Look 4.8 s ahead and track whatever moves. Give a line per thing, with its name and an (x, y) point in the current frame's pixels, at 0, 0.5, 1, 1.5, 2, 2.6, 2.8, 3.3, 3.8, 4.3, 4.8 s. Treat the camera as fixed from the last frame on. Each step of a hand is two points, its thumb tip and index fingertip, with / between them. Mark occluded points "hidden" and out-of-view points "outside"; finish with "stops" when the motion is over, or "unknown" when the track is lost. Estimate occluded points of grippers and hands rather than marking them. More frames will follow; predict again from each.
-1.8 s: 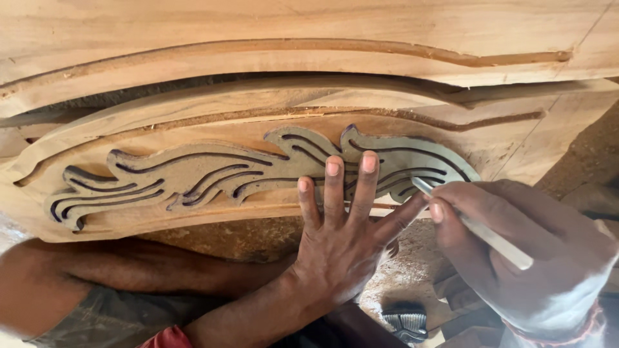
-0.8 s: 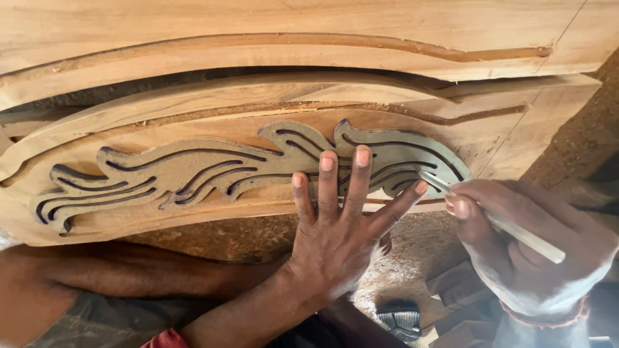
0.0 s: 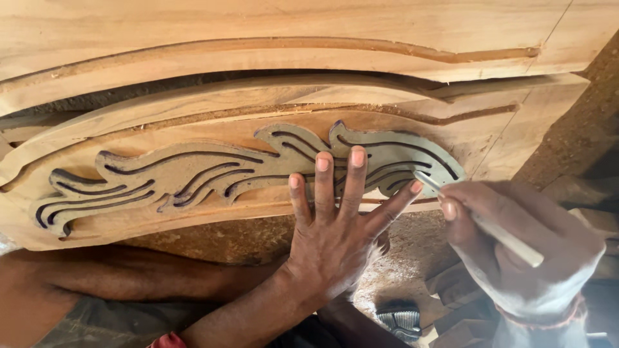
white pen: (478, 217) (461, 218) (471, 201) (482, 194) (468, 193) (479, 190) (479, 191) (505, 213) (456, 187) (439, 179) (460, 182)
left hand: (370, 211)/(415, 191) (377, 215)/(420, 184) (365, 195)/(421, 169) (367, 187)/(421, 161) (365, 191)/(419, 161) (361, 187)/(420, 161) (363, 188)/(419, 161) (355, 182)/(420, 162) (347, 174)/(418, 151) stops
right hand: (452, 196)/(460, 188) (432, 192)/(439, 187) (443, 186)/(448, 173) (459, 176)/(456, 172) (449, 182)/(446, 173) (458, 176)/(460, 173) (461, 181)/(464, 173) (490, 204)/(477, 193) (439, 176)/(437, 165) (426, 167)/(422, 160) (449, 169)/(440, 162)

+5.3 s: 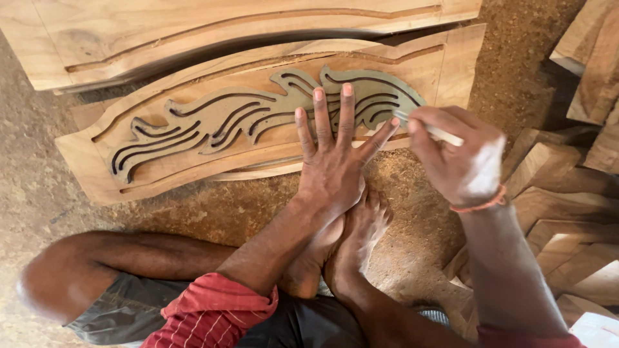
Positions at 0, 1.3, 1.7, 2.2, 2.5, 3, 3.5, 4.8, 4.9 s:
white pen: (427, 128) (433, 137) (433, 137) (430, 133) (430, 113) (429, 117) (434, 118) (412, 112) (403, 117)
left hand: (346, 154)/(398, 121) (353, 150)/(402, 120) (351, 150)/(402, 120) (351, 150)/(401, 121) (353, 154)/(401, 121) (358, 152)/(401, 120) (351, 149)/(401, 119) (358, 152)/(399, 120) (358, 154)/(395, 123)
right hand: (416, 115)/(414, 114) (419, 129)/(423, 127) (421, 128)/(424, 122) (417, 126)/(423, 121) (417, 113)/(428, 119) (420, 117)/(423, 123) (422, 115)/(420, 123) (398, 109)/(397, 111) (392, 110)/(393, 111)

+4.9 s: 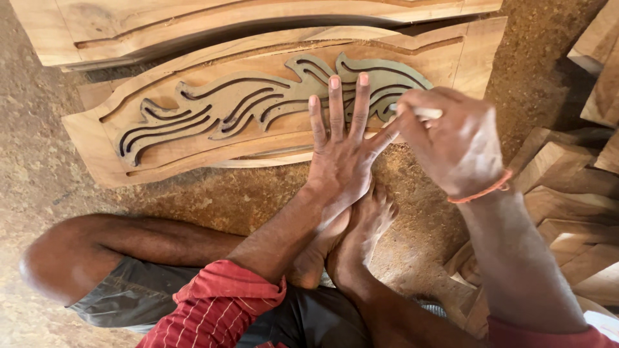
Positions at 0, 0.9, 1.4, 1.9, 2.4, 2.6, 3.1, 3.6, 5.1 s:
white pen: (416, 110) (417, 105) (417, 98) (433, 90) (433, 96) (447, 98) (451, 98) (463, 108) (406, 96)
left hand: (366, 146)/(405, 117) (373, 150)/(407, 116) (367, 146)/(408, 116) (361, 143)/(409, 113) (355, 141)/(409, 111) (354, 144)/(407, 114) (351, 142)/(408, 112) (348, 140)/(409, 110) (354, 147)/(398, 120)
right hand: (405, 102)/(406, 104) (405, 102)/(408, 111) (411, 95)/(408, 106) (431, 89)/(421, 94) (426, 90)/(421, 97) (436, 86)/(430, 93) (443, 85)/(433, 98) (456, 96)/(446, 105) (411, 84)/(409, 88)

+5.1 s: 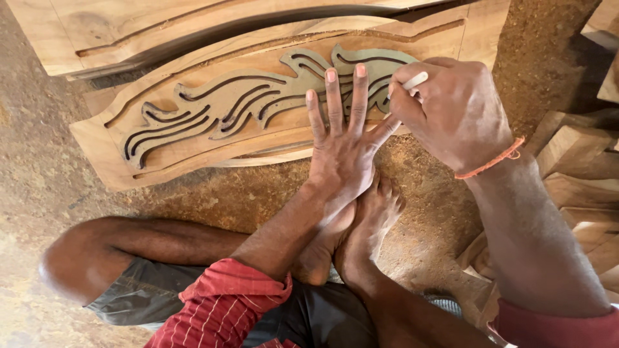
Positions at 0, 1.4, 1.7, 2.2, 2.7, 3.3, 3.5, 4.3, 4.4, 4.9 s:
white pen: (407, 86) (434, 99) (428, 99) (427, 99) (418, 96) (447, 100) (560, 87) (508, 143) (509, 144) (491, 130)
left hand: (358, 141)/(402, 111) (362, 140)/(412, 107) (365, 137)/(412, 106) (359, 136)/(411, 103) (359, 137)/(404, 106) (353, 139)/(407, 104) (353, 136)/(411, 100) (354, 128)/(416, 100) (343, 140)/(399, 105) (326, 176)/(330, 125)
right hand: (412, 72)/(410, 77) (419, 87)/(415, 94) (415, 92)/(411, 96) (413, 93)/(411, 97) (407, 88)/(407, 98) (442, 84)/(430, 95) (538, 77)/(510, 84) (506, 132)/(491, 131) (504, 135)/(489, 133) (486, 118)/(477, 113)

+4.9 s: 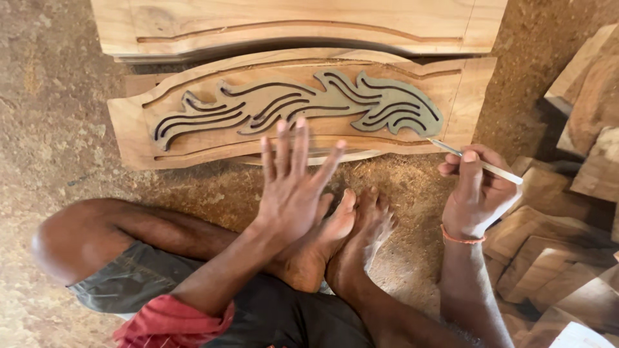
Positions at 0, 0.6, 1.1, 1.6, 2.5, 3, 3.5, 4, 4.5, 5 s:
white pen: (476, 161) (491, 192) (403, 227) (397, 231) (405, 221) (409, 221) (468, 182) (472, 67) (423, 93) (422, 92)
left hand: (328, 189)/(341, 140) (301, 217)/(304, 185) (61, 222)/(53, 217) (74, 229)/(64, 226) (90, 222)/(74, 224) (105, 209)/(89, 214) (138, 193)/(120, 186) (374, 177)/(381, 118) (388, 168)/(389, 107) (389, 167)/(393, 106)
right hand: (473, 151)/(465, 147) (489, 181)/(476, 180) (403, 217)/(391, 222) (395, 223)/(385, 230) (403, 214)/(393, 222) (408, 215)/(401, 214) (469, 173)/(457, 175) (459, 60)/(456, 61) (420, 88)/(418, 83) (418, 88)/(416, 83)

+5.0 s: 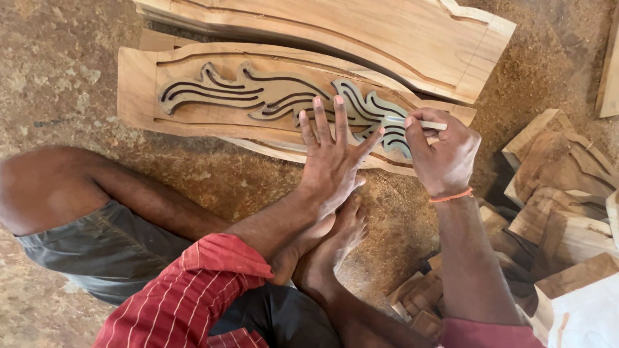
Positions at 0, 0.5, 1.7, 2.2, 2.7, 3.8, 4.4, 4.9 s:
white pen: (415, 123) (410, 123) (399, 126) (403, 127) (401, 128) (393, 128) (389, 121) (381, 110)
left hand: (370, 182)/(385, 128) (363, 175)/(385, 130) (371, 170)/(389, 127) (371, 176)/(390, 129) (370, 171)/(391, 127) (362, 167)/(387, 127) stops
right hand: (413, 118)/(411, 114) (408, 118)/(407, 115) (390, 120)/(391, 117) (394, 117)/(394, 116) (391, 119)/(392, 115) (383, 116)/(383, 111) (377, 110)/(379, 105) (372, 99)/(372, 91)

